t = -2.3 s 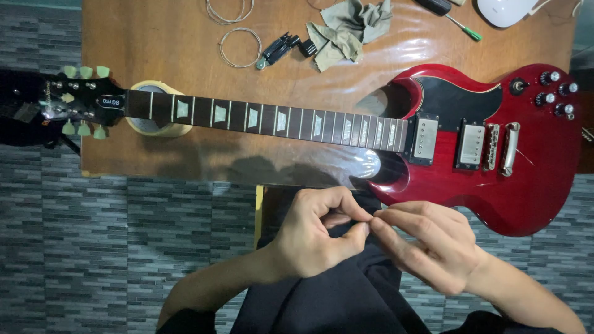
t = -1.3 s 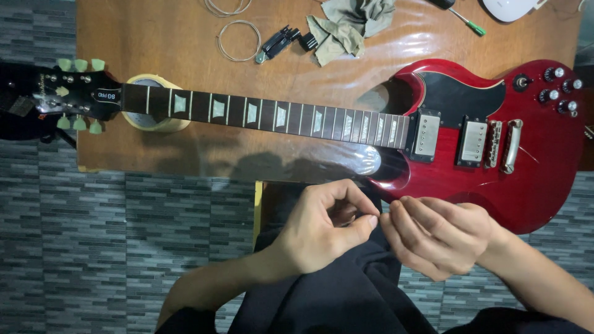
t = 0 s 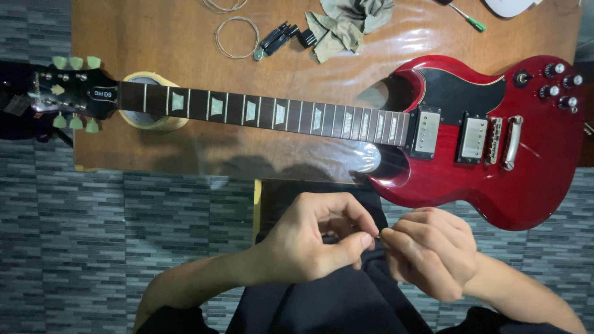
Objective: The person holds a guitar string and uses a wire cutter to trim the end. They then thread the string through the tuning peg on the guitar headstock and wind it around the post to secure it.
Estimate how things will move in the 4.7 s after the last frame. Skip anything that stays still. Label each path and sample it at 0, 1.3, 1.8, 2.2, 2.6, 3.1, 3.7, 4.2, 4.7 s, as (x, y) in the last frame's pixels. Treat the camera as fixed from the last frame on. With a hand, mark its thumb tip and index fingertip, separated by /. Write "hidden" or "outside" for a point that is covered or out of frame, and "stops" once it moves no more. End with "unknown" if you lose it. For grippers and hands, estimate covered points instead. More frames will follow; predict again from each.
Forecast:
right hand: (379, 241)/(386, 232) (381, 232)/(385, 234) (383, 243)/(384, 244) (385, 239)/(382, 232) (372, 254)/(380, 237) (374, 237)/(380, 228) (380, 246)/(390, 236) (385, 228)/(383, 234) (390, 243)/(388, 237)

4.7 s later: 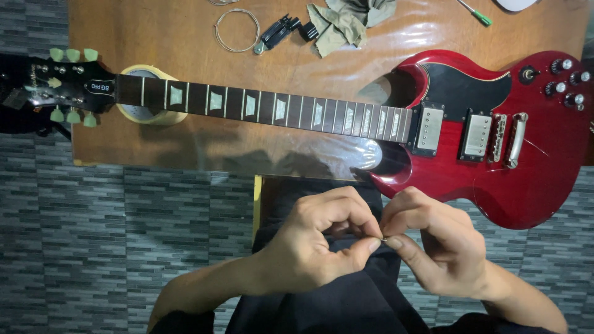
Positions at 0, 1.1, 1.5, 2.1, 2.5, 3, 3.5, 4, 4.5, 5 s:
thin metal guitar string: (383, 239) (389, 243) (386, 232) (379, 221) (389, 226) (393, 229) (397, 226) (397, 223) (398, 218) (396, 218)
left hand: (376, 242)/(375, 242) (369, 243)/(383, 244) (382, 228)/(382, 229) (375, 216)/(378, 216) (383, 224)/(379, 224) (389, 230)/(388, 226) (390, 230)/(391, 224) (390, 223)/(390, 223) (391, 219)/(388, 220) (387, 223)/(388, 218)
right hand: (390, 240)/(389, 234) (393, 244)/(391, 250) (392, 231)/(391, 231) (397, 228)/(391, 220) (413, 233)/(402, 213) (411, 229)/(405, 229) (409, 225)/(403, 229) (409, 217)/(401, 226) (399, 222)/(411, 222) (404, 219)/(408, 216)

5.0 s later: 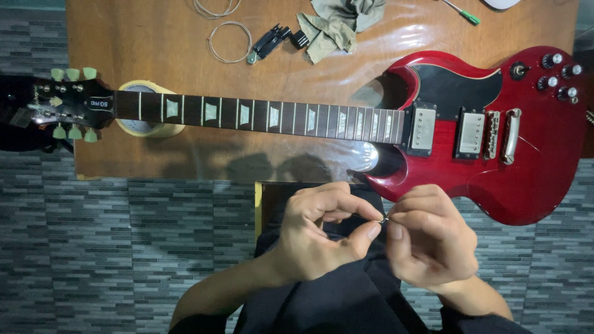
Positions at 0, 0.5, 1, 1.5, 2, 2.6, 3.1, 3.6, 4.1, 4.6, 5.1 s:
thin metal guitar string: (386, 219) (388, 234) (384, 228) (385, 226) (387, 229) (384, 242) (380, 252) (383, 252) (387, 254) stops
left hand: (377, 225)/(378, 219) (384, 231)/(379, 230) (380, 229)/(381, 221) (379, 227)/(380, 224) (384, 239)/(383, 227) (378, 235)/(374, 239) (377, 249)/(374, 247) (380, 246)/(377, 247) (370, 247)/(380, 253) (373, 241)/(382, 250) (377, 242)/(379, 249)
right hand: (394, 219)/(398, 217) (392, 240)/(402, 234) (391, 231)/(393, 228) (395, 228)/(391, 224) (397, 227)/(390, 234) (392, 246)/(388, 245) (391, 248)/(389, 256) (391, 252)/(387, 257) (392, 253)/(389, 260) (394, 252)/(386, 254) (394, 254)/(392, 255)

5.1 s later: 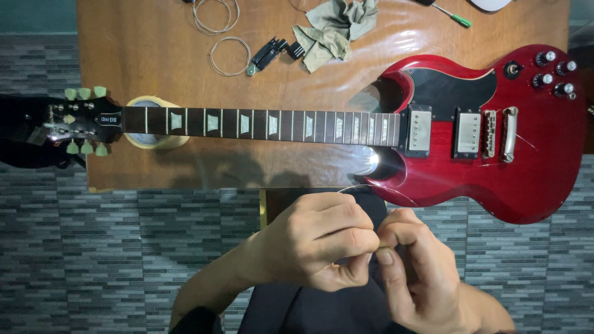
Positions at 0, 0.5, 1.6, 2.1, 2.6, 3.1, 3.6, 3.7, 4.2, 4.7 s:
right hand: (385, 251)/(384, 253) (386, 254)/(383, 252) (383, 247)/(379, 254) (380, 256)/(384, 258) (379, 253)/(384, 263) (371, 248)/(383, 260) (378, 247)/(380, 251) (379, 249)/(381, 254) (379, 251)/(382, 257) (374, 250)/(385, 259)

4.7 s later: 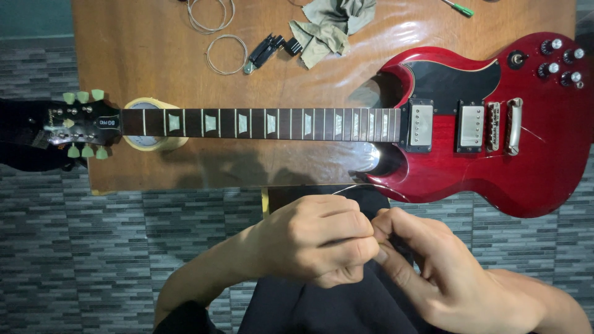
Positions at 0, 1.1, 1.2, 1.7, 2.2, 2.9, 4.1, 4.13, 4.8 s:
left hand: (366, 244)/(365, 248) (357, 233)/(359, 242) (362, 237)/(360, 241) (353, 231)/(359, 241) (354, 232)/(360, 242) (351, 229)/(355, 243) (362, 240)/(360, 238) (361, 238)/(360, 239) (357, 233)/(366, 241)
right hand: (373, 250)/(385, 260) (372, 246)/(383, 255) (373, 246)/(383, 255) (374, 244)/(380, 255) (368, 246)/(377, 253) (369, 243)/(377, 253) (381, 249)/(376, 244) (380, 248)/(377, 246) (375, 247)/(380, 254)

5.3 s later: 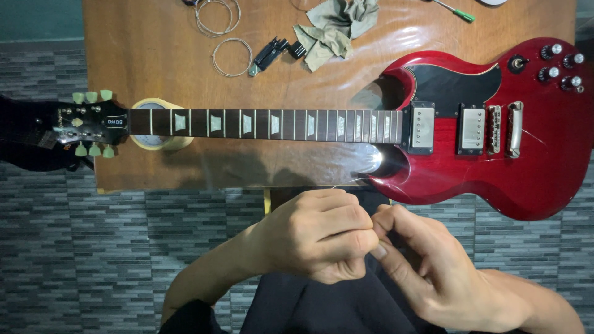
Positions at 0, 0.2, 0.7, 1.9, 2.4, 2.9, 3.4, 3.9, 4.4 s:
left hand: (359, 232)/(363, 243) (361, 233)/(364, 240) (367, 244)/(362, 243) (358, 237)/(357, 243) (373, 231)/(372, 224) (383, 237)/(377, 223) (375, 226)/(369, 232) (377, 234)/(372, 238) (379, 237)/(373, 237)
right hand: (373, 245)/(383, 255) (372, 244)/(379, 253) (372, 244)/(386, 255) (366, 243)/(382, 255) (388, 233)/(382, 233) (392, 232)/(390, 232) (391, 238)/(396, 232) (400, 237)/(395, 226) (389, 242)/(389, 230)

